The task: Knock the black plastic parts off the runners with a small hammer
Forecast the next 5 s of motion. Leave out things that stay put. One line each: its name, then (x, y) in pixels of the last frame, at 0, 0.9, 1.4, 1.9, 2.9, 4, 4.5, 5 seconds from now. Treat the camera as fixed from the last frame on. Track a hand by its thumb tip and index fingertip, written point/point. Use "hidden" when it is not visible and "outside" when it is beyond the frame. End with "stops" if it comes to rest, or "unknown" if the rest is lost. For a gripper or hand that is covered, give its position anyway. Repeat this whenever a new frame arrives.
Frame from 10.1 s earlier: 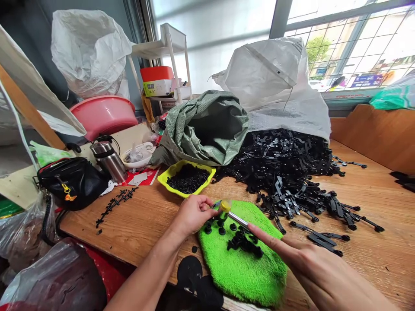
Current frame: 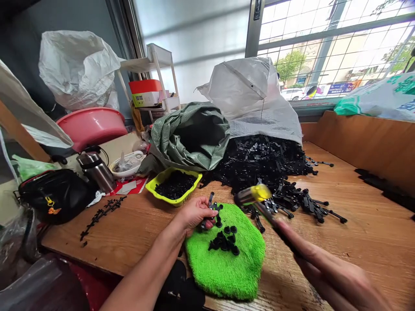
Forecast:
small hammer with yellow and black head: (268, 216) (241, 216) (241, 224) (265, 220) (246, 223) (268, 224) (266, 225) (265, 226)
bunch of black plastic runners: (209, 209) (210, 208) (209, 215) (213, 211) (211, 211) (200, 205) (223, 212) (225, 215)
left hand: (222, 213)/(211, 209) (222, 214)/(211, 209) (216, 213)/(207, 213) (220, 214)/(214, 207) (221, 216)/(208, 205) (204, 206)/(203, 202) (226, 215)/(223, 216) (226, 217)/(225, 218)
right hand: (303, 261)/(282, 226) (282, 253)/(252, 224) (282, 256)/(253, 228) (298, 254)/(277, 226) (286, 265)/(255, 234) (304, 262)/(281, 233) unknown

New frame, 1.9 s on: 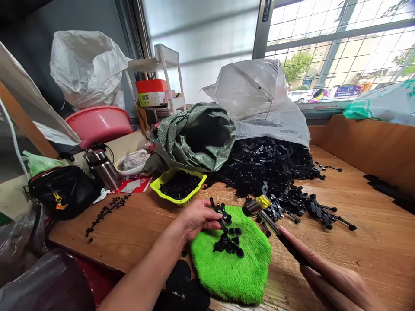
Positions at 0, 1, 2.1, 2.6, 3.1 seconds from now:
small hammer with yellow and black head: (272, 224) (252, 226) (274, 228) stops
bunch of black plastic runners: (218, 213) (216, 213) (205, 206) (228, 214) (230, 217)
left hand: (225, 216)/(219, 209) (226, 218)/(213, 206) (209, 207)/(208, 203) (231, 217)/(228, 218) (231, 219)/(229, 220)
right hand: (306, 260)/(284, 231) (294, 271)/(262, 238) (312, 268)/(288, 237) unknown

